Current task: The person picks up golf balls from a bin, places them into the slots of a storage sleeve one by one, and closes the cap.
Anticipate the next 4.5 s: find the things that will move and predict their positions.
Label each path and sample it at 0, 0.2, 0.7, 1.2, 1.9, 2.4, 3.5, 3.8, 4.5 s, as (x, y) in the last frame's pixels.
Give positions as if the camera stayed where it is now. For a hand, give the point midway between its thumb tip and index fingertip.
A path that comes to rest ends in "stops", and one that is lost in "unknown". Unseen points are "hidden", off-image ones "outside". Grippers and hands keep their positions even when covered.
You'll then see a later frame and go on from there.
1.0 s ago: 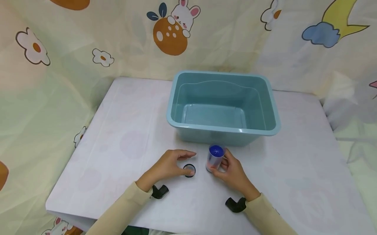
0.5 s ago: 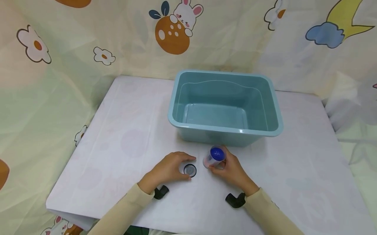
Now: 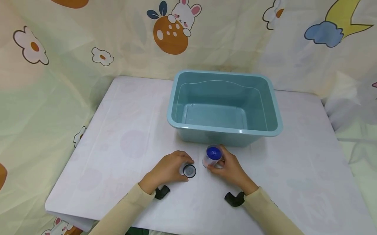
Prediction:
round black cap: (189, 171) (190, 171) (191, 166) (195, 158) (205, 150) (213, 153) (217, 153) (216, 152) (216, 150)
left hand: (191, 173) (191, 173) (192, 168) (196, 160) (209, 150) (221, 152) (220, 156) (219, 155) (213, 161)
right hand: (210, 160) (210, 160) (213, 161) (216, 164) (217, 164) (217, 163) (219, 163) (221, 164) (224, 162)

